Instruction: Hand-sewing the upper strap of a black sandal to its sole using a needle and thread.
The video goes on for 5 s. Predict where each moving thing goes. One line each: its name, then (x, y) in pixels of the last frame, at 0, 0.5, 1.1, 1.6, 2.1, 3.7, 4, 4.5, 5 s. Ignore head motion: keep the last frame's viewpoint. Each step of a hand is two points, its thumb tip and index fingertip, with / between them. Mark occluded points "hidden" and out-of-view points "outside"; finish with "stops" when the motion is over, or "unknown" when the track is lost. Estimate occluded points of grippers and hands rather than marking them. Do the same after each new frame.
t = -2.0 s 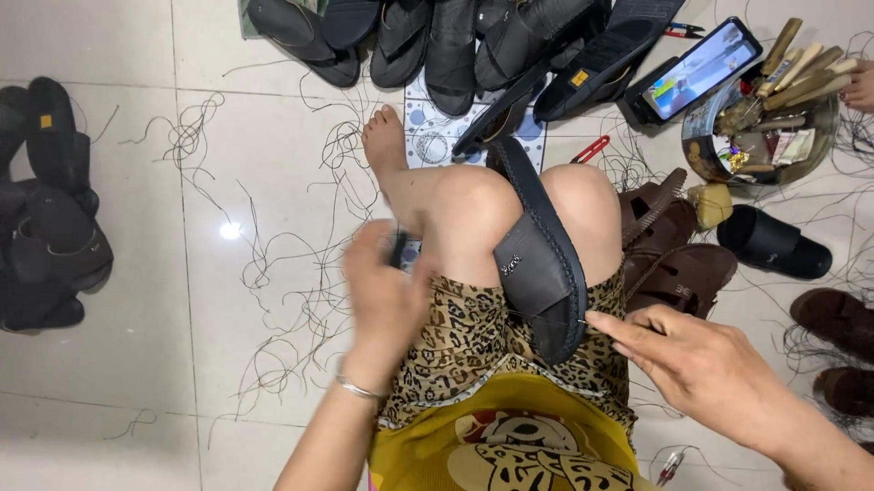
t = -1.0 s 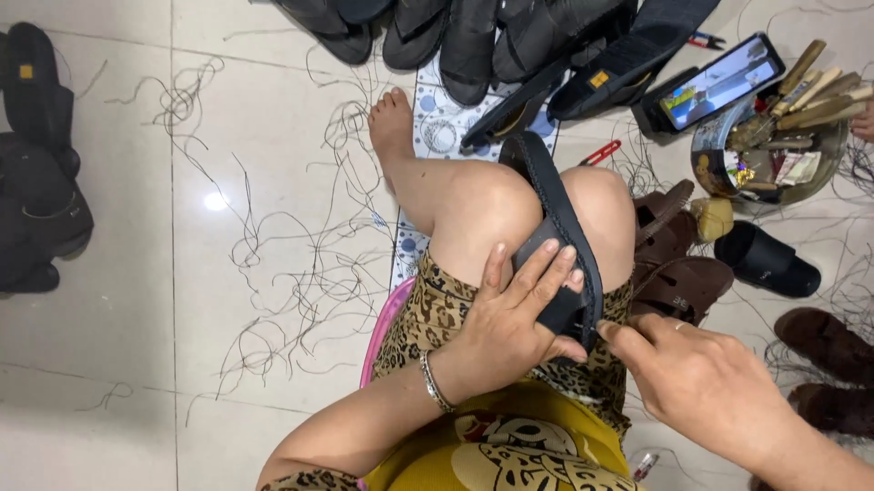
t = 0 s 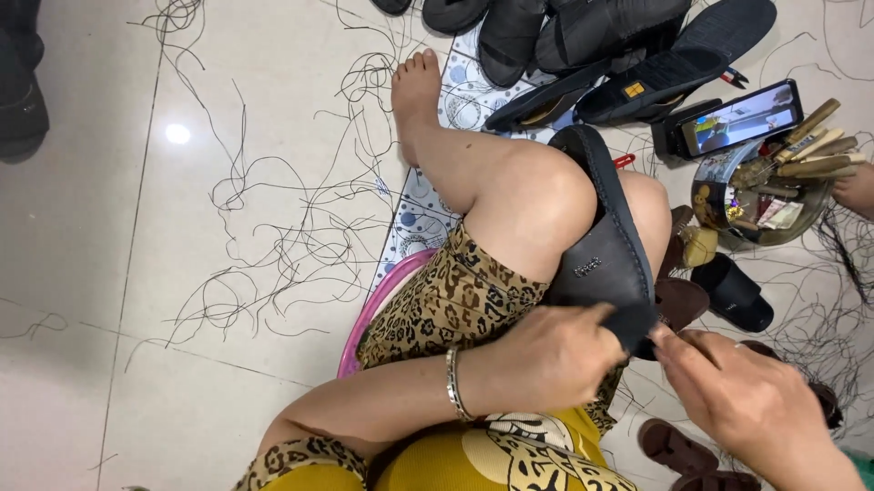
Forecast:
black slide sandal: (608, 243) (597, 242) (598, 244) (598, 251) (601, 254) (551, 247) (562, 248) (562, 245) (565, 256)
wooden-handled sewing awl: (666, 341) (646, 333) (643, 336) (640, 343) (716, 357) hidden (721, 352) (569, 337) (550, 342)
left hand: (602, 355)/(603, 348) (599, 346)/(613, 321) (600, 349)/(603, 327) (596, 342)/(609, 286) (602, 327)/(602, 294) (538, 344)/(554, 337) (388, 235)/(362, 216) (543, 357)/(494, 362) (542, 365)/(506, 368)
right hand: (681, 361)/(668, 333) (677, 365)/(646, 323) (669, 364)/(642, 326) (641, 351)/(647, 326) (729, 393)/(698, 343) unknown

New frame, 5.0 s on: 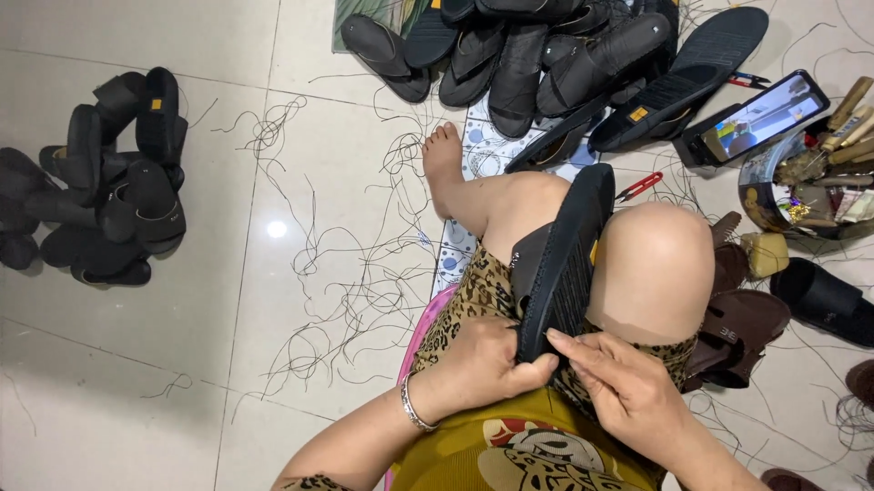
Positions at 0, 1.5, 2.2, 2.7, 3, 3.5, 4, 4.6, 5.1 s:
black slide sandal: (563, 262) (576, 271) (573, 269) (570, 270) (577, 266) (568, 267) (592, 265) (583, 255) (313, 252)
wooden-handled sewing awl: (557, 341) (587, 337) (585, 331) (583, 333) (586, 335) hidden hidden (753, 348) (693, 223)
left hand: (546, 359)/(516, 367) (535, 341)/(546, 312) (515, 319)/(514, 281) (511, 351)/(521, 343) (547, 363)/(563, 326) (521, 334)/(490, 260) (594, 338)/(571, 272) (596, 354)/(595, 314) (173, 248)/(218, 271)
right hand: (584, 372)/(553, 339) (584, 366)/(582, 334) (587, 364)/(576, 333) (584, 364)/(574, 332) (588, 368)/(573, 337) (671, 399)/(660, 346) (737, 367)/(733, 384) (722, 353)/(718, 322) (674, 234)/(668, 226)

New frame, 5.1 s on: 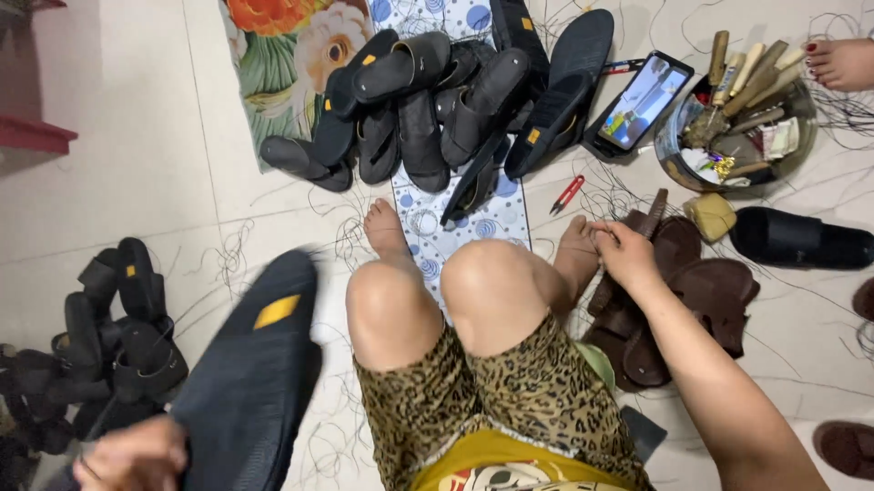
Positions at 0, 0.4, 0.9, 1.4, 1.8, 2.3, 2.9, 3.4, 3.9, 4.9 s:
black slide sandal: (253, 382) (361, 448) (396, 434) (447, 412) (474, 398) (472, 394) (464, 393) (466, 401) stops
wooden-handled sewing awl: (601, 232) (577, 225) (548, 217) (548, 217) (548, 217) (548, 217) (548, 217) hidden hidden hidden
red thread snips: (567, 194) (567, 194) (554, 203) (570, 261) (566, 307) (560, 385) (559, 372) (592, 367) hidden hidden
left hand: (106, 437)/(159, 439) (275, 284)/(289, 292) (378, 216)/(380, 227) (450, 377)/(458, 401) (482, 329)/(497, 355) (500, 326)/(510, 336) (515, 335)/(512, 348) (410, 425)/(406, 394) (400, 447)/(406, 451) (347, 477)/(353, 480)
right hand: (600, 239)/(594, 231) (555, 230)/(552, 226) (571, 221)/(564, 201) (573, 273)/(559, 265) (583, 366)/(564, 344) (560, 378)/(571, 355) (566, 358)/(585, 353) (591, 367)/(580, 349) (425, 436)/(427, 417) (420, 421)/(429, 411)

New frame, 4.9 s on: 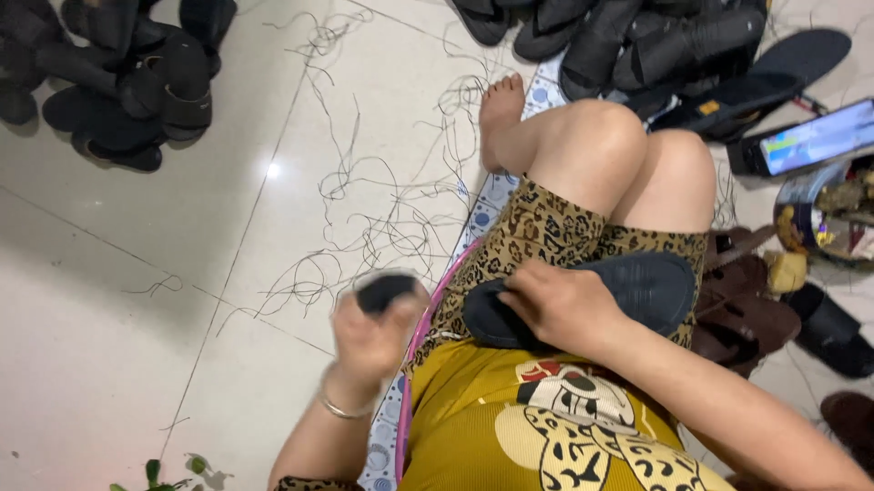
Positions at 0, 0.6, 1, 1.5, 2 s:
black slide sandal: (584, 300) (600, 296) (610, 260) (610, 258) (609, 273)
red thread snips: hidden (722, 318) (748, 302) (745, 292) (741, 229)
left hand: (429, 297)/(432, 304) (504, 329)/(502, 307) (487, 284)/(483, 240) (493, 273)/(489, 241) (522, 311)/(520, 272)
right hand: (511, 294)/(521, 290) (744, 277)/(723, 273) (777, 269)/(761, 258) (776, 260)/(754, 250) (692, 232)/(747, 203)

